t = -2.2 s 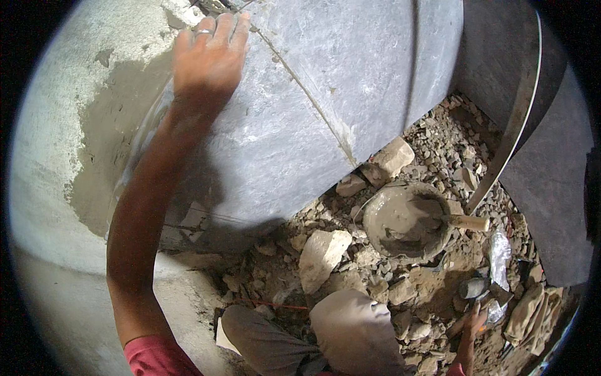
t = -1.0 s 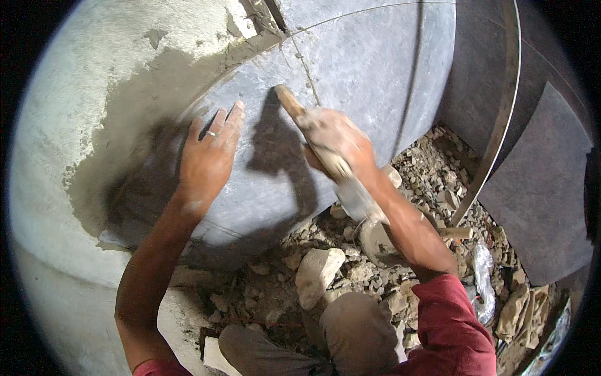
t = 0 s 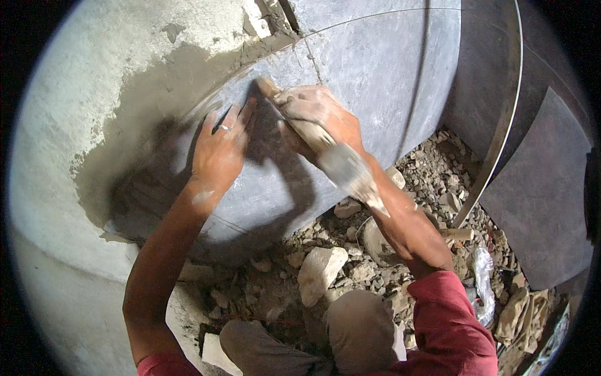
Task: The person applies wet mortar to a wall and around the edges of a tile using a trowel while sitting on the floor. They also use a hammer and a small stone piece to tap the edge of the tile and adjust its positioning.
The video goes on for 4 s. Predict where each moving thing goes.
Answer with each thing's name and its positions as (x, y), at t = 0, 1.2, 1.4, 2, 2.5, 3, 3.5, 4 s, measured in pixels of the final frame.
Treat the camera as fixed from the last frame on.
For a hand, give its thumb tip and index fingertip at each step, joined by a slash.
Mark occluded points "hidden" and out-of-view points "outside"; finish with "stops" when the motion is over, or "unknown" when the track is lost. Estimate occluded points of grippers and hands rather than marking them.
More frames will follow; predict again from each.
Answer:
hammer with wooden handle: (317, 139) (401, 212) (409, 231) (433, 267) (428, 269) (261, 258) (183, 261) (291, 246)
left hand: (240, 138)/(249, 116) (312, 118)/(319, 92) (325, 163)/(332, 142) (334, 176)/(340, 161) (336, 187)/(346, 170) (241, 226)/(217, 219) stops
right hand: (289, 135)/(278, 112) (383, 211)/(386, 197) (396, 229)/(400, 217) (421, 262)/(424, 251) (419, 267)/(421, 254) (261, 260)/(244, 261) (177, 251)/(163, 258) (289, 251)/(272, 249)

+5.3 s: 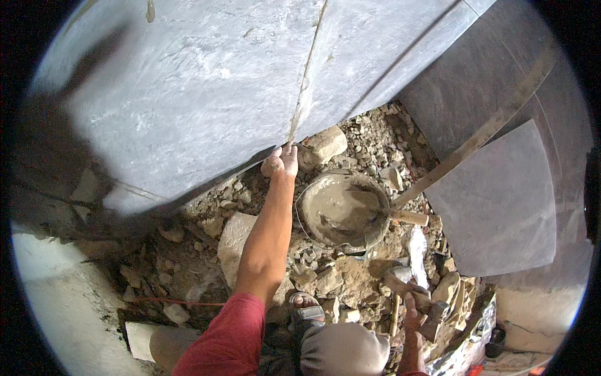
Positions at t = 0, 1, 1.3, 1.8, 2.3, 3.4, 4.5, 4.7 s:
hammer with wooden handle: (418, 301) hidden hidden (199, 295) (139, 276) hidden (352, 282) (353, 283)
small stone piece: hidden (168, 233) (169, 229) (165, 233) (159, 243) (177, 226) (171, 235) (171, 235)
left hand: (277, 150)/(280, 146) (223, 192)/(231, 195) (179, 205)/(186, 204) (176, 211)/(173, 206) (166, 219)/(163, 214) (188, 204)/(191, 199) (305, 2)/outside outside
right hand: (409, 295)/(412, 287) (358, 288)/(359, 278) (349, 286)/(345, 275) (203, 293)/(184, 300) (135, 268)/(125, 273) (361, 317)/(369, 303) (349, 296)/(360, 285) (349, 296)/(360, 284)

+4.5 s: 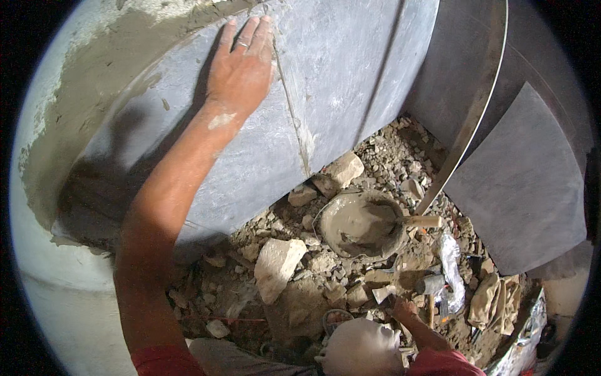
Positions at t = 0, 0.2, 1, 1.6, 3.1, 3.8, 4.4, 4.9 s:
hammer with wooden handle: (390, 298) (389, 298) (410, 304) (217, 206) (364, 283) hidden hidden hidden
pointed mortar trowel: (404, 222) (404, 222) (404, 222) (404, 222) (404, 222) (406, 216) (405, 213) (415, 209)
left hand: (266, 65)/(267, 31) (264, 60)/(268, 31) (216, 183)/(201, 152) (178, 197)/(164, 172) (176, 201)/(163, 173) (262, 287)/(258, 261) (260, 276)/(252, 254) (285, 291)/(284, 276)
right hand: (387, 312)/(397, 301) (385, 312)/(397, 299) (399, 314)/(406, 306) (201, 193)/(177, 198) (368, 294)/(376, 282) (412, 219)/(415, 202) (421, 223)/(422, 208) (438, 229)/(442, 213)

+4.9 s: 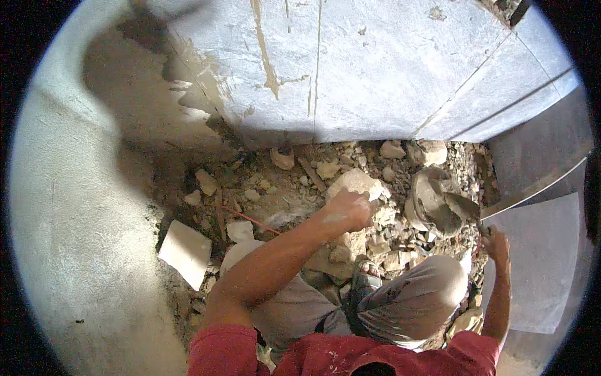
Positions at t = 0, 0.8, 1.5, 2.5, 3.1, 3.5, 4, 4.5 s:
pointed mortar trowel: (471, 214) (458, 232) (459, 235) (461, 224) (465, 207) (466, 112) outside outside
left hand: (367, 221)/(370, 206) (339, 201)/(353, 182) (348, 198)/(352, 175) (349, 194)/(346, 169) (350, 196)/(350, 172) (347, 190)/(348, 166) (350, 186)/(349, 169) (351, 188)/(353, 167)
right hand: (482, 239)/(488, 229) (461, 261)/(470, 252) (477, 266)/(481, 257) (472, 240)/(477, 233) (464, 240)/(467, 232) (466, 175)/(473, 160) outside (455, 16)/(463, 23)

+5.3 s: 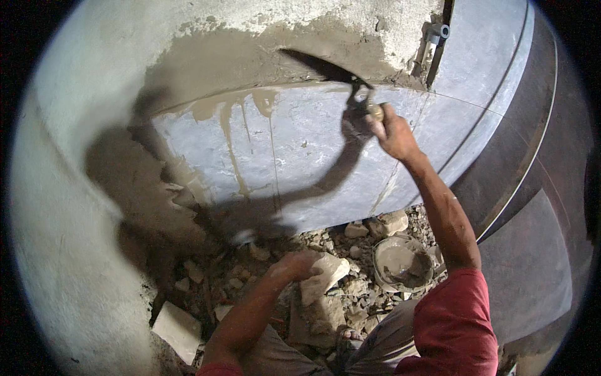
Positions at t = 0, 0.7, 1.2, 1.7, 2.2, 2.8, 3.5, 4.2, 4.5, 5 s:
pointed mortar trowel: (342, 77) (261, 83) (360, 81) (342, 83) (403, 87) (416, 46) (205, 72) (252, 174) (244, 102) (300, 147)
right hand: (367, 117)/(379, 112) (298, 119)/(317, 107) (387, 116)/(395, 107) (373, 119)/(385, 113) (427, 118)/(434, 110) (449, 86)/(456, 82) (226, 131)/(237, 127) (275, 215)/(279, 210) (270, 151)/(278, 128) (323, 189)/(326, 165)

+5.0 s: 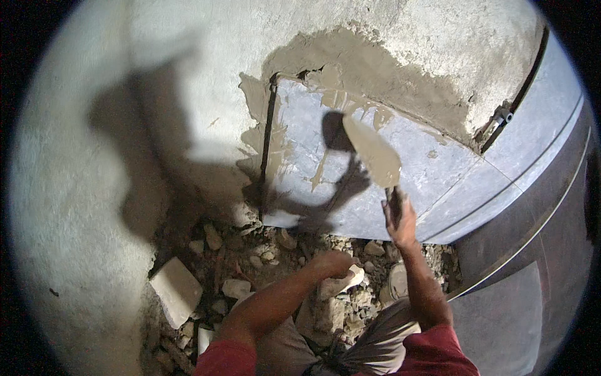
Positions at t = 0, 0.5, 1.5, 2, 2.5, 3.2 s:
pointed mortar trowel: (378, 162) (394, 116) (385, 111) (352, 102) (369, 90) (379, 84)
left hand: (348, 274)/(353, 262) (348, 269)/(356, 261) (340, 269)/(346, 260) (343, 267)/(349, 259) (345, 271)/(352, 263) (335, 269)/(341, 263)
right hand: (384, 202)/(395, 183) (425, 166)/(424, 143) (417, 162)/(414, 136) (386, 151)/(383, 124) (404, 146)/(406, 115) (406, 144)/(406, 118)

